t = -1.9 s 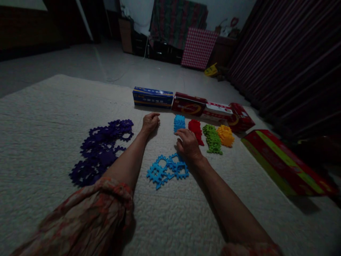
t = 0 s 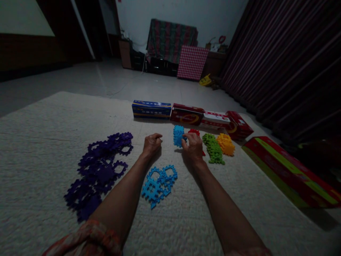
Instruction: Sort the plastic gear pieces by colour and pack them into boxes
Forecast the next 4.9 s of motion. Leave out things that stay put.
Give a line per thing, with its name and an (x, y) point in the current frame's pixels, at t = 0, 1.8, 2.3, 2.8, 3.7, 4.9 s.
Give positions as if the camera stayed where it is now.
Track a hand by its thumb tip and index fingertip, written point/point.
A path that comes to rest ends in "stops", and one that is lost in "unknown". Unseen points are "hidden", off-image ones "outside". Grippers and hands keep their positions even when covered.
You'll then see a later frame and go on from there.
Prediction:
light blue ring gear piece: (169, 173) hidden (169, 157) (168, 158) (179, 143) (178, 143)
left hand: (158, 140)/(163, 137) (153, 135)/(156, 131) stops

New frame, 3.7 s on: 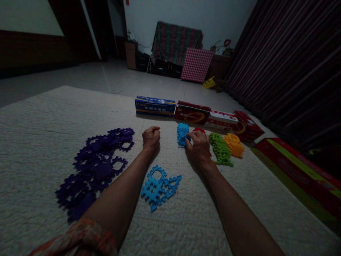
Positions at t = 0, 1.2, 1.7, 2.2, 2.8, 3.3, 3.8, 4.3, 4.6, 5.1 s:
light blue ring gear piece: (157, 175) (162, 172) (170, 154) (171, 157) (180, 143) (183, 142) hidden hidden hidden hidden
light blue square lattice piece: (152, 190) (152, 190) (152, 190) (152, 190) (152, 190) (152, 190) (152, 190) (152, 190) (152, 187) (162, 167)
light blue triangular gear piece: (173, 183) (173, 183) (173, 183) (173, 183) (173, 183) (173, 183) (173, 183) (176, 186) (179, 187) (185, 164)
right hand: (187, 139)/(186, 137) (165, 168)/(162, 167) (176, 155)/(173, 154) (175, 152)/(172, 151) (182, 140)/(181, 139) (187, 140)/(186, 137) (178, 149)/(173, 149) (163, 211)/(156, 176) (149, 206)/(149, 179) (159, 179)/(160, 163)

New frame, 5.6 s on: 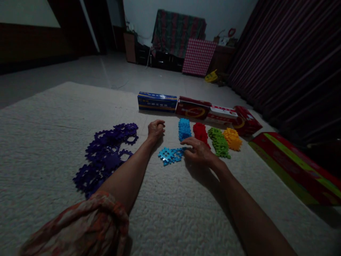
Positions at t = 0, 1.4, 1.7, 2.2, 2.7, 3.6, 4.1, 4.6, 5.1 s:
light blue square lattice piece: (166, 154) (166, 156) (177, 147) (183, 151) (186, 149) (188, 144) (187, 146) (187, 143) (185, 138)
right hand: (186, 150)/(179, 144) (163, 162)/(162, 153) (175, 151)/(172, 138) (181, 155)/(181, 144) (187, 155)/(181, 142) (185, 148)/(182, 137) (193, 145)/(185, 140) (192, 143)/(186, 138) (192, 139)/(188, 135)

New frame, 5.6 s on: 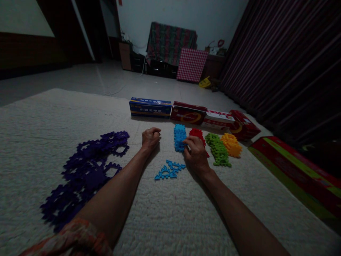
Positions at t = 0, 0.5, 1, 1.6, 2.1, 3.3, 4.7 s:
light blue triangular gear piece: (164, 174) (164, 174) (164, 174) (164, 174) (164, 174) (164, 171) (162, 155)
light blue triangular gear piece: (175, 167) (175, 167) (174, 164) (173, 165) (173, 165) (172, 165) (178, 160)
left hand: (157, 134)/(161, 131) (156, 135)/(161, 132) (156, 158)/(161, 158) (157, 159)/(162, 159) (157, 161)/(162, 161) (163, 174)/(167, 167) (160, 153)/(162, 159)
right hand: (187, 147)/(182, 143) (178, 162)/(172, 159) (179, 167)/(173, 163) (179, 171)/(172, 165) (179, 175)/(172, 162) (179, 170)/(172, 166) (181, 162)/(177, 153)

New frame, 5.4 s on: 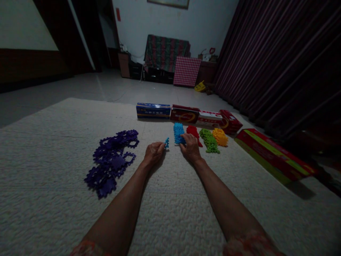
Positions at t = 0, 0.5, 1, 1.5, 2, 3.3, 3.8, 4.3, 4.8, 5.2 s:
light blue triangular gear piece: (166, 144) (166, 144) (167, 143) (181, 141) (181, 142) hidden hidden hidden hidden hidden
pile of purple gear pieces: (111, 161) (111, 161) (111, 161) (111, 161) (111, 161) (111, 161) (117, 156) (135, 158) (136, 159) (141, 160)
left hand: (164, 144)/(166, 150) (164, 147)/(167, 143) unknown
right hand: (182, 144)/(179, 136) (179, 144)/(176, 136) (170, 146)/(167, 143) (188, 146)/(180, 140) (184, 145)/(179, 137) (175, 152)/(171, 152) stops

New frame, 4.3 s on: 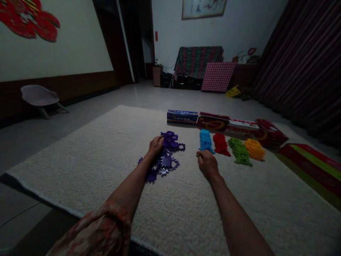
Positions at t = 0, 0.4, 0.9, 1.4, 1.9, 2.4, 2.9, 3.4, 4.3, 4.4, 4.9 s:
pile of purple gear pieces: (164, 156) (164, 157) (168, 158) (168, 161) stops
solid purple square gear piece: hidden hidden hidden hidden (177, 146) (176, 147) (176, 147) (188, 132) stops
right hand: (200, 156)/(195, 154) (199, 156)/(195, 154) (200, 156)/(195, 154) (196, 157)/(191, 153) (180, 153)/(178, 145) (176, 152)/(177, 145) (176, 153)/(175, 146) (187, 137)/(185, 131) (174, 143)/(176, 138) (174, 144)/(176, 140) (178, 143)/(179, 139)

